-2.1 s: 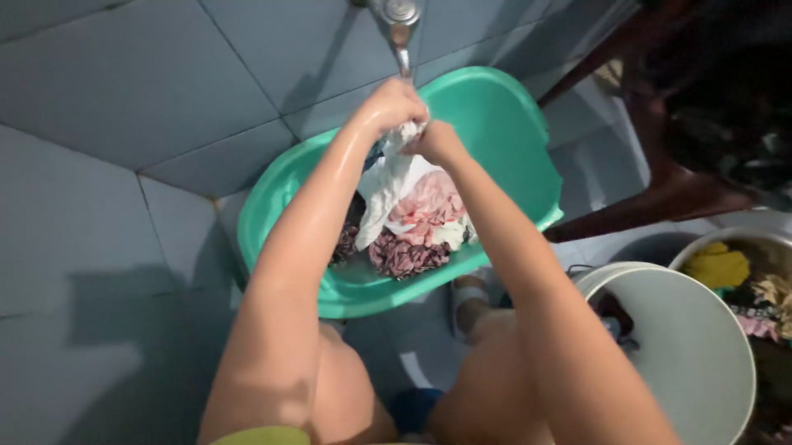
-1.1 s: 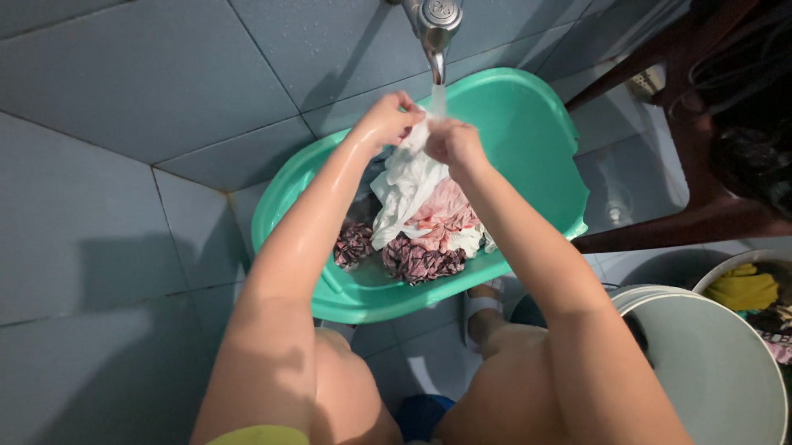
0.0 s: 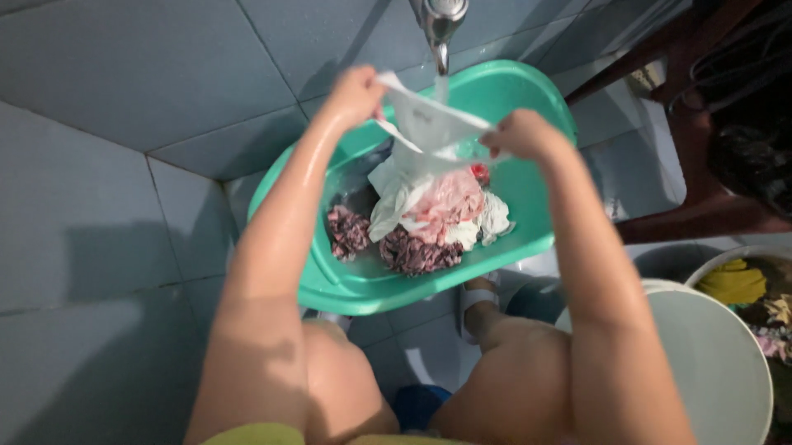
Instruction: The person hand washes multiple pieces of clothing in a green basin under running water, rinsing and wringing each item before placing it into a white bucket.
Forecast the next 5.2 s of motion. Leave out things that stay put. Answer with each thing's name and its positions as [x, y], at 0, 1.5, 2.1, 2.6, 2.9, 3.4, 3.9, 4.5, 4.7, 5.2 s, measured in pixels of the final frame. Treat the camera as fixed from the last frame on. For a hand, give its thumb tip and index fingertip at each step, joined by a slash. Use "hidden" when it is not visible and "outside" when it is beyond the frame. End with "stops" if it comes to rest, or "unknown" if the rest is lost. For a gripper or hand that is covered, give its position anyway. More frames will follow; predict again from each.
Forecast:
white tank top: [421, 151] [434, 157] [417, 151] [424, 150] [421, 139] [415, 116] [437, 78] [424, 122] [438, 112] [451, 132]
left hand: [386, 86]/[377, 94] [446, 85]/[432, 90] [364, 84]/[361, 81] [434, 100]/[427, 91] [427, 60]/[418, 57] outside [447, 38]/[437, 27] [406, 164]/[388, 112] [421, 123]/[410, 101] [442, 131]/[456, 95]
right hand: [485, 144]/[496, 151] [457, 93]/[446, 97] [495, 98]/[496, 101] [453, 79]/[452, 76] [430, 154]/[430, 150] [508, 97]/[518, 92] [407, 157]/[442, 99] [437, 121]/[429, 93] [461, 123]/[450, 92] [473, 98]/[441, 101]

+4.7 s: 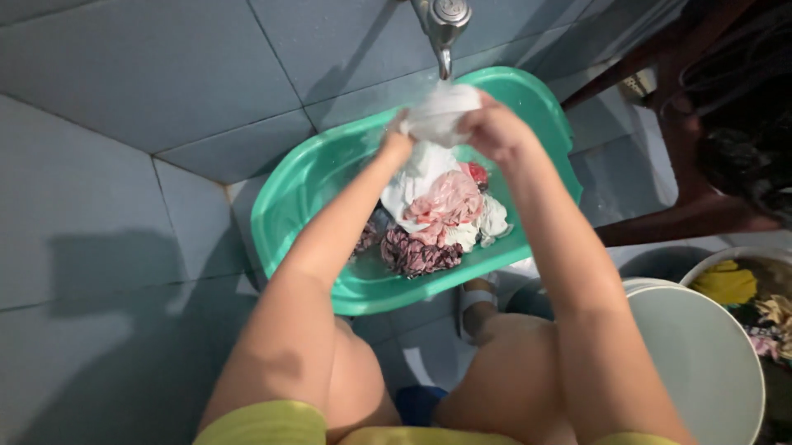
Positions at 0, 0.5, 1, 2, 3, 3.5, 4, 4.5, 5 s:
white tank top: [439, 116] [452, 136] [428, 131] [643, 336] hidden hidden hidden hidden hidden
pink and black patterned garment: [366, 237] [366, 237] [366, 237] [356, 232] [422, 126] [405, 141] [400, 156] [402, 158] [435, 147]
left hand: [423, 127]/[411, 104] [444, 135]/[457, 101] [427, 106]/[447, 106] [343, 234]/[347, 223] [426, 92]/[426, 76] [323, 106]/[328, 110] [441, 112]/[437, 106] [448, 129]/[452, 126] [403, 106]/[411, 98]
right hand: [462, 127]/[451, 97] [475, 103]/[442, 106] [428, 133]/[433, 123] [648, 323]/[654, 315] [425, 155]/[431, 118] [482, 139]/[471, 123] [441, 129]/[434, 114] [455, 122]/[443, 117] [479, 138]/[470, 129]

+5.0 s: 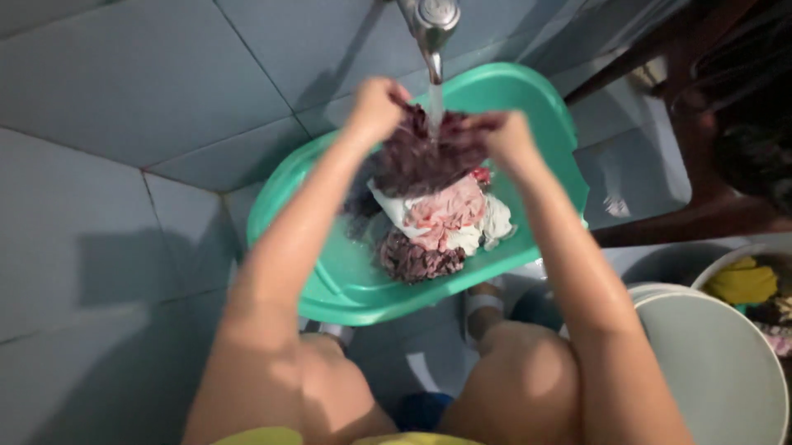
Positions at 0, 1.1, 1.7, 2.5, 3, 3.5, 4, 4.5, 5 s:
pink and black patterned garment: [427, 151] [423, 153] [436, 137] [411, 129] [430, 141] [395, 252] [425, 246] [627, 400] hidden
blue-gray garment with black band: [351, 220] [351, 220] [351, 220] [351, 220] [351, 220] [351, 220] [351, 220] [356, 187] [388, 166]
left hand: [394, 105]/[402, 96] [440, 107]/[434, 104] [446, 96]/[437, 98] [407, 98]/[400, 87] [406, 109]/[435, 115] [433, 236]/[436, 238] [443, 223]/[451, 219] [362, 220]/[340, 195] [406, 132]/[385, 136]
right hand: [476, 136]/[466, 127] [452, 126]/[466, 92] [416, 143]/[419, 135] [432, 169]/[422, 136] [446, 126]/[459, 119] [399, 286]/[388, 277] [434, 282]/[431, 273] [648, 363]/[672, 351] [400, 192]/[412, 175]

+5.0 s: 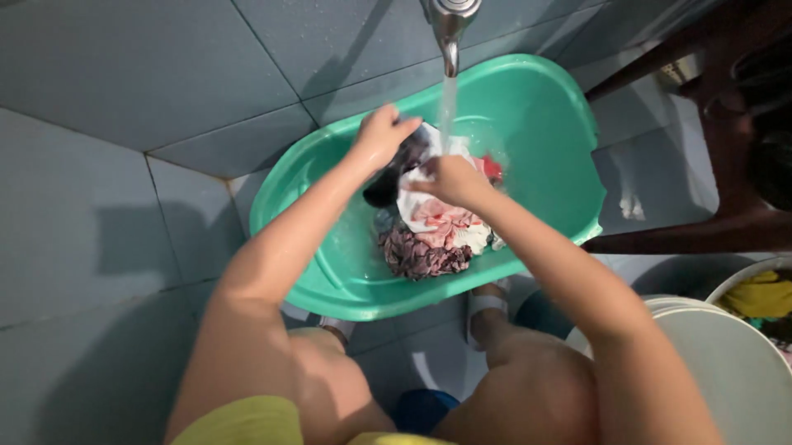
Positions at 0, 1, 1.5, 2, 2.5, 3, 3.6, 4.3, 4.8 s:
blue-gray garment with black band: [398, 161] [414, 155] [423, 163] [456, 118] [466, 168] [479, 136] [496, 126] [393, 128] [400, 146]
left hand: [415, 126]/[394, 129] [405, 89]/[400, 84] [446, 114]/[431, 109] [363, 56]/[347, 10] [364, 126]/[394, 122] [447, 123]/[455, 97] [465, 114]/[470, 76] [380, 44]/outside [429, 88]/[426, 35]
right hand: [407, 187]/[419, 171] [456, 122]/[429, 124] [457, 116]/[447, 115] unknown

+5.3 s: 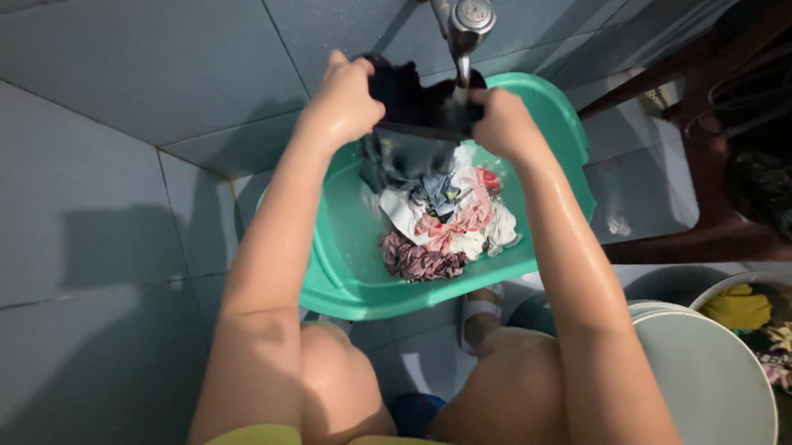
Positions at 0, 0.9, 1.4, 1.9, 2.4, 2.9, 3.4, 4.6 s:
blue-gray garment with black band: [418, 130] [437, 134] [443, 72] [411, 135] [448, 115] [454, 135] [477, 154] [425, 243]
left hand: [371, 106]/[370, 73] [436, 78]/[435, 74] [403, 17]/[419, 12] [352, 149]/[337, 150] [448, 173]/[393, 101] [434, 111]/[427, 95] [489, 157]/[483, 125] [463, 227]/[489, 208]
right hand: [486, 126]/[467, 93] [470, 135]/[491, 92] [404, 136]/[430, 108] [449, 119]/[452, 93] [462, 127]/[465, 91] [483, 166]/[470, 157] [485, 134]/[459, 128] [421, 295]/[420, 278]

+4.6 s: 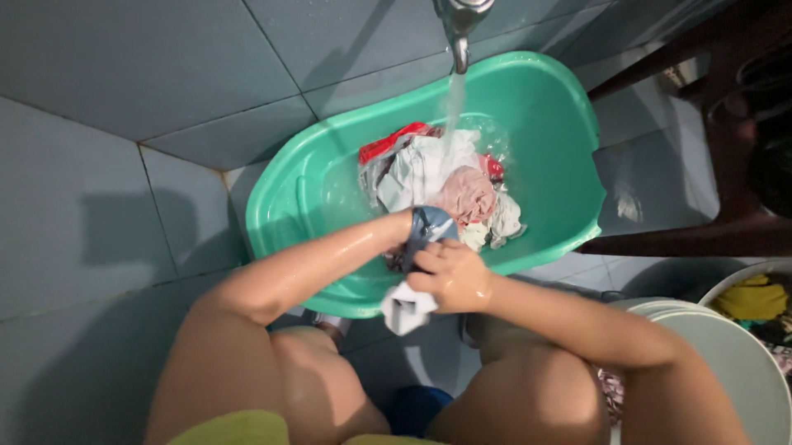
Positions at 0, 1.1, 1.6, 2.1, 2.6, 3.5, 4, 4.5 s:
blue-gray garment with black band: [424, 247] [680, 388] stops
gray shorts with red waistband: [386, 155] [384, 158] [433, 63] [489, 148] [432, 160] [407, 155] [395, 142] [433, 134]
left hand: [465, 228]/[493, 208] [393, 133]/[381, 133] unknown
right hand: [421, 300]/[420, 283] [571, 250]/[580, 229] [524, 8]/outside [563, 140]/[569, 136] [443, 144]/[438, 133] [464, 138]/[462, 134] [453, 137]/[449, 126] [530, 122]/[508, 96]

